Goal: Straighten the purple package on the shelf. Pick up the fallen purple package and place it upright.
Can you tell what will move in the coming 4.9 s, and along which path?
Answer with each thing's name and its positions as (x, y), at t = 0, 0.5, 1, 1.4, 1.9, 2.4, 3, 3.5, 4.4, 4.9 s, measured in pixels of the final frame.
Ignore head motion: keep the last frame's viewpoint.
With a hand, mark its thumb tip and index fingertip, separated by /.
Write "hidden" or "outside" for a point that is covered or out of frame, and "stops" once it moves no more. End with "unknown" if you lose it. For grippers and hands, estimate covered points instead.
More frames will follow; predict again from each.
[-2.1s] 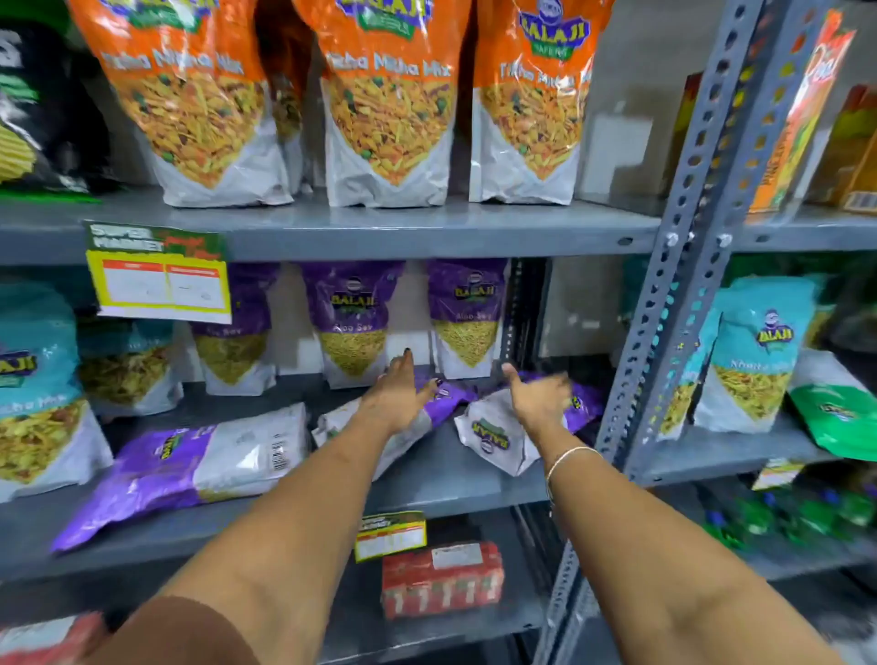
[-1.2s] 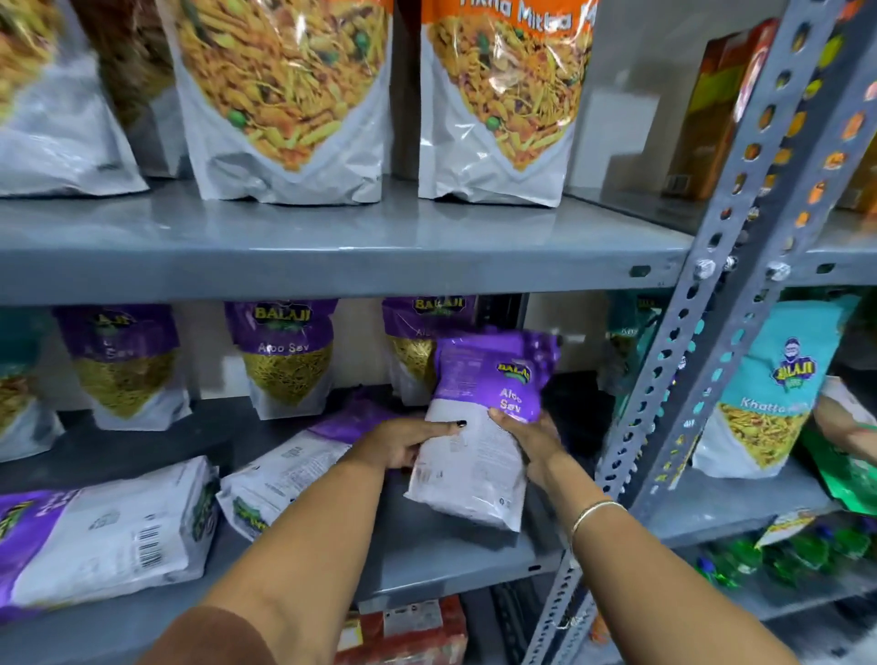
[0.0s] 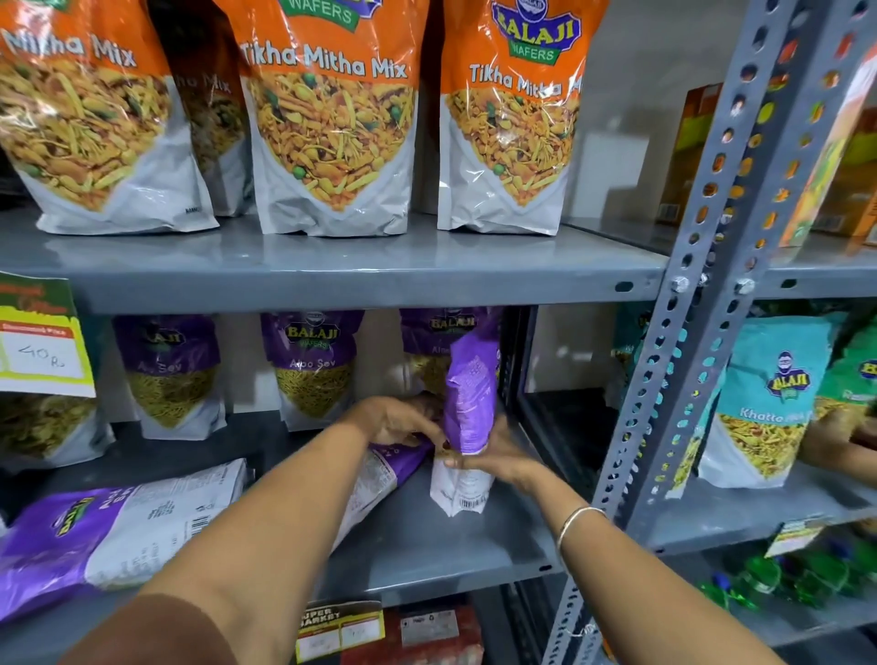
purple Balaji Aloo Sev package: (469, 411) (468, 406) (467, 406) (477, 428) (493, 436) (517, 436) stops
purple Balaji Aloo Sev package: (375, 476) (375, 476) (375, 476) (375, 476) (375, 476) (334, 485) (313, 469) (302, 410) (298, 420) (317, 411)
left hand: (446, 453)/(461, 428) (448, 436)/(436, 400) (452, 442)/(443, 420) (456, 470)/(451, 441) (448, 492)/(448, 462) (337, 453)/(320, 455) (320, 466)/(320, 472) (298, 433)/(283, 410) (274, 458)/(294, 424) (292, 443)/(293, 390)
right hand: (449, 469)/(479, 418) (508, 439)/(500, 413) (473, 427)/(480, 399) (484, 441)/(494, 420) (499, 498)/(534, 521) (360, 472)/(386, 481) (342, 460)/(344, 456) (330, 426)/(337, 399) (313, 470)/(338, 418) (360, 442)/(367, 416)

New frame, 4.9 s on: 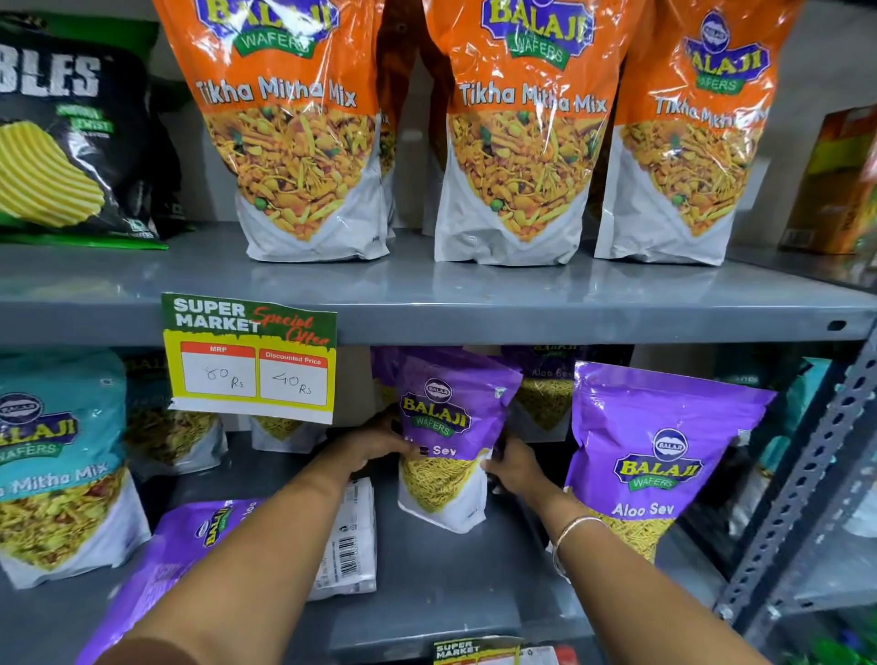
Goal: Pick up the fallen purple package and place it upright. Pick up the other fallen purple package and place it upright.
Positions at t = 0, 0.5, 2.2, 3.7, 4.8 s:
purple Balaji Aloo Sev package: (449, 435) (440, 436) (452, 473) stops
purple Balaji Aloo Sev package: (219, 546) (219, 546) (270, 524) (240, 448) (236, 460)
left hand: (423, 465)/(411, 410) (447, 461)/(427, 432) (255, 512)/(263, 514) (211, 518)/(233, 472) (219, 499)/(217, 445)
right hand: (479, 467)/(481, 439) (446, 446)/(450, 425) (281, 503)/(341, 481) (231, 523)/(285, 467) (270, 488)/(280, 456)

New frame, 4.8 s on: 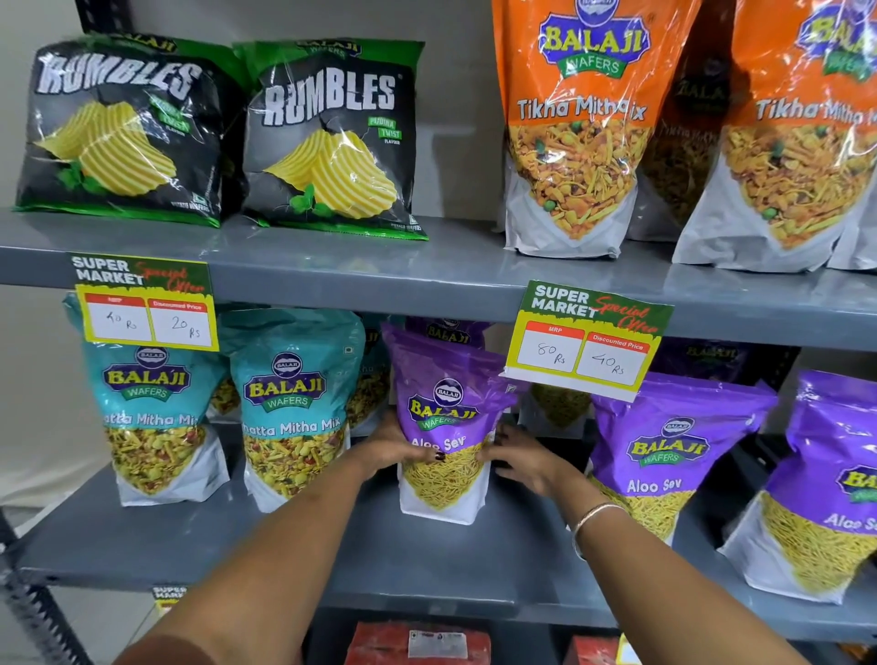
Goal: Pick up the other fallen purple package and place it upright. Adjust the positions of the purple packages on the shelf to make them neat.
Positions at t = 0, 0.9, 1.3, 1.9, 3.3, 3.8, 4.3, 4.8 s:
purple Balaji Aloo Sev package: (819, 487) (819, 487) (819, 487) (819, 487) (819, 487) (819, 487) (819, 487) (800, 472)
purple Balaji Aloo Sev package: (663, 461) (663, 461) (663, 461) (663, 461) (643, 485) (630, 480) (622, 477) (622, 477)
purple Balaji Aloo Sev package: (445, 428) (443, 448) (441, 467) (427, 463) (408, 465) stops
left hand: (437, 460)/(419, 414) (426, 494)/(418, 438) (422, 537)/(398, 475) (401, 557)/(370, 512) (617, 554)/(566, 494) (602, 544)/(546, 490) (745, 579)/(701, 550) (803, 563)/(728, 509)
right hand: (472, 457)/(474, 430) (446, 465)/(457, 438) (457, 519)/(471, 491) (454, 558)/(465, 515) (639, 560)/(639, 513) (633, 553)/(643, 506) (831, 587)/(856, 568) (815, 570)/(788, 524)

